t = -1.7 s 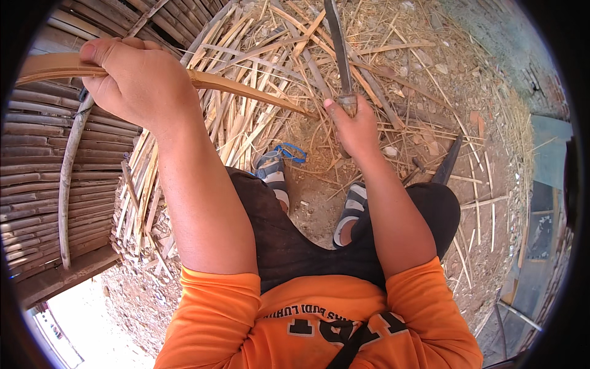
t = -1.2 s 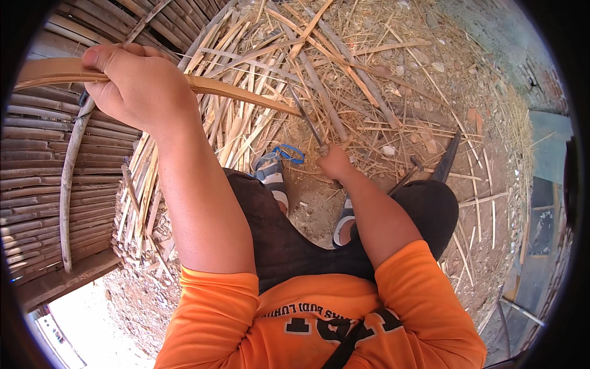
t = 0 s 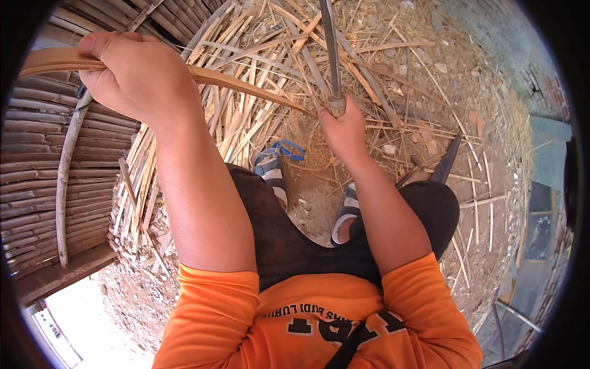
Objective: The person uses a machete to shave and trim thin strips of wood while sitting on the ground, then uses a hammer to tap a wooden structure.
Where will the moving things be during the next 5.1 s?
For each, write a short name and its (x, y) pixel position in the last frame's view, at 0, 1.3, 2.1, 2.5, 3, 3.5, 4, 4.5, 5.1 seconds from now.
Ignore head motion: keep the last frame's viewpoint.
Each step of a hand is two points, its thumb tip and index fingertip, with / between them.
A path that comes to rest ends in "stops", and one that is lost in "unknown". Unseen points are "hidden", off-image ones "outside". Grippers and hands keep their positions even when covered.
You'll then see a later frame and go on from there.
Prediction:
long split bamboo strip: (205, 76) (221, 76) (212, 84) (204, 83) (219, 76) (214, 82) (217, 88) stops
machete with wooden handle: (333, 60) (299, 73) (277, 113) (286, 101) (308, 85) (291, 123) (271, 95) (271, 76) (284, 81)
left hand: (90, 40)/(112, 42) (43, 57)/(110, 54) (42, 83)/(96, 56) (45, 112)/(98, 63) unknown
right hand: (322, 114)/(330, 107) (305, 137)/(315, 127) (296, 155)/(304, 144) (293, 150)/(301, 141) (303, 136)/(310, 129) (299, 160)/(308, 150) (292, 150)/(297, 136) (291, 144)/(299, 130) (292, 143)/(302, 131)

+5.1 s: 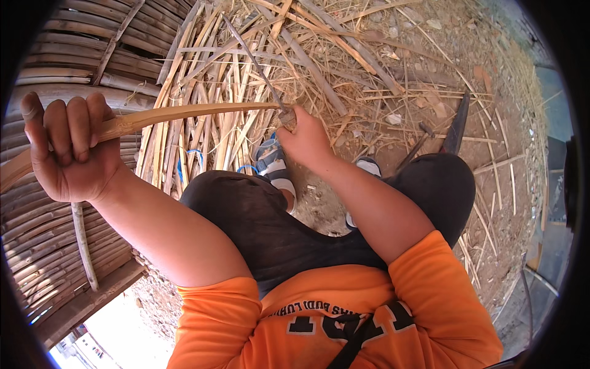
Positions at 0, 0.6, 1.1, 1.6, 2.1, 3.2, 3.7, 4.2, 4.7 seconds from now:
long split bamboo strip: (161, 114) (165, 113) (162, 112) (167, 109) (179, 111) (178, 107) (174, 100) (189, 97) (193, 92)
machete with wooden handle: (260, 72) (257, 66) (283, 103) (296, 111) (285, 117) (250, 78) (294, 109) (272, 89) (309, 124)
left hand: (32, 137)/(30, 96) (33, 133)/(30, 100) (36, 132)/(32, 98) (41, 125)/(35, 103) (44, 127)/(38, 114) (45, 129)/(50, 152) (47, 97)/(56, 52) (45, 93)/(60, 102) (62, 81)/(65, 102)
right hand: (281, 134)/(291, 119) (279, 133)/(287, 117) (294, 140)/(301, 130) (304, 146)/(312, 139) (293, 150)/(300, 140) (273, 133)/(282, 122) (308, 150)/(316, 144) (290, 137)/(299, 127) (315, 157)/(322, 150)

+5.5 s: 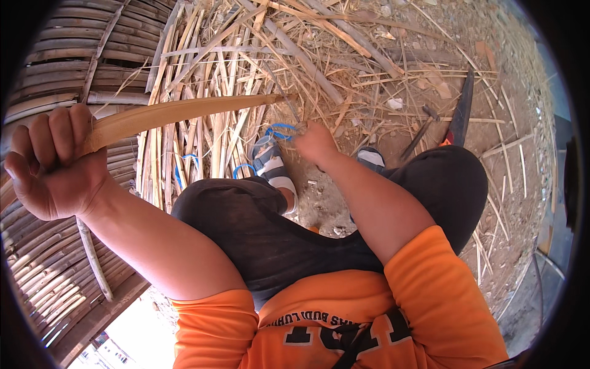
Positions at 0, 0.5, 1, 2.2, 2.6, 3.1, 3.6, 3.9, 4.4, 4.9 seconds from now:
long split bamboo strip: (155, 115) (154, 120) (158, 124) (145, 126) (133, 131) (133, 126) (144, 124) (140, 122) (145, 123) (146, 125)
machete with wooden handle: (288, 105) (287, 104) (266, 96) (268, 51) (268, 95) (286, 98) (244, 65) (307, 110) (307, 113) (246, 91)
left hand: (16, 163)/(39, 173) (23, 168)/(43, 178) (23, 186)/(42, 184) (30, 163)/(44, 178) (44, 148)/(47, 172) (48, 140)/(48, 167) (42, 148)/(47, 176) (41, 151)/(45, 176) (45, 150)/(48, 174) (46, 149)/(50, 174)
right hand: (296, 138)/(304, 130) (300, 142)/(307, 135) (288, 131)/(290, 122) (284, 116)/(287, 99) (295, 127)/(302, 114) (316, 137)/(321, 130) (275, 119)/(281, 102) (321, 142)/(329, 136) (318, 144)/(322, 146) (289, 130)/(294, 115)

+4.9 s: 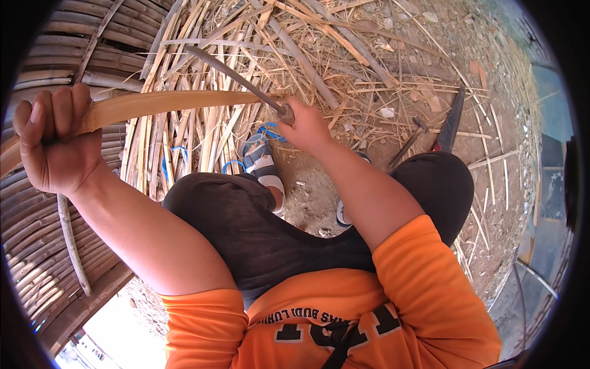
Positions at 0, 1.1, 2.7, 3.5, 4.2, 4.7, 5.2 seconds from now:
long split bamboo strip: (152, 102) (138, 99) (151, 104) (118, 108) outside outside outside
machete with wooden handle: (247, 85) (293, 117) (291, 117) (219, 15) hidden (522, 34) (529, 59)
left hand: (39, 113)/(38, 144) (47, 79)/(43, 119) (46, 101)/(47, 124) (29, 102)/(40, 138) (309, 85)/(261, 16) (329, 71)/(314, 67) (281, 34)/(246, 58)
right hand: (286, 128)/(291, 114) (294, 146)/(303, 135) (293, 147)/(302, 138) (239, 109)/(245, 83) outside (488, 8)/(490, 18) (504, 37)/(497, 44)

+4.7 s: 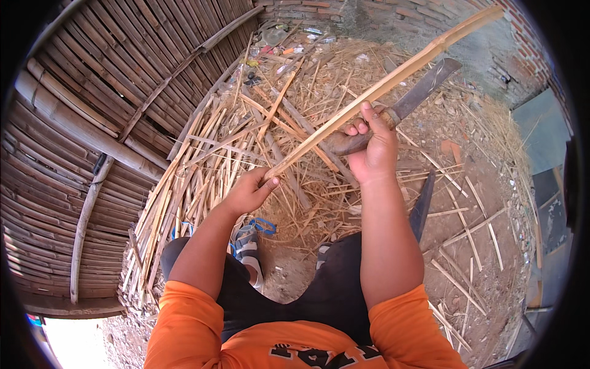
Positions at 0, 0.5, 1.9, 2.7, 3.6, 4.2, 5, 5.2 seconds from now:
long split bamboo strip: (373, 93) (324, 86) (220, 208) (228, 182) (220, 194) (217, 198) (224, 189) (225, 190)
machete with wooden handle: (406, 103) (442, 116) (206, 241) (228, 155) (256, 129) (237, 152) (308, 87) (321, 88)
left hand: (279, 181)/(274, 178) (239, 164)/(226, 173) (193, 313)/(188, 317) (186, 309)/(182, 313) (180, 319)/(177, 324) stops
right hand: (366, 104)/(374, 110) (408, 114)/(410, 123) (256, 232)/(249, 221) (274, 181)/(273, 168) (294, 165)/(299, 153) (287, 173)/(284, 162) (314, 138)/(329, 122) (322, 136)/(340, 122)

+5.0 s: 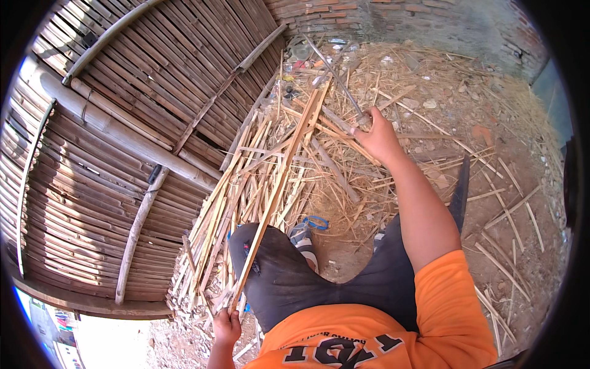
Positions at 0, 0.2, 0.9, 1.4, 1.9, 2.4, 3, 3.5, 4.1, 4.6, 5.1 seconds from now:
long split bamboo strip: (279, 186) (280, 188) (280, 190) (279, 190) (278, 192) (262, 185) (273, 182) (275, 181) (276, 182) (275, 178) (275, 176)
machete with wooden handle: (343, 88) (354, 87) (333, 120) (345, 102) (327, 122) (295, 149) (286, 161) (306, 128) (308, 119) (292, 137) (286, 141)
left hand: (235, 312)/(232, 316) (234, 312)/(232, 312) (235, 313)/(232, 313) (236, 313)/(233, 312) (237, 313)/(233, 312) (235, 307)/(231, 308) (234, 301)/(230, 302) (232, 303)/(229, 305) (231, 303)/(229, 305) (238, 299)/(234, 303) (241, 300)/(241, 304)
right hand: (354, 128)/(365, 114) (360, 126)/(373, 113) (351, 157)/(351, 136) (358, 140)/(362, 118) (353, 154)/(355, 138) (335, 173)/(336, 155) (335, 174)/(333, 156) (345, 158)/(346, 140) (346, 153)/(348, 136) (336, 164)/(339, 147) (335, 161)/(336, 143)

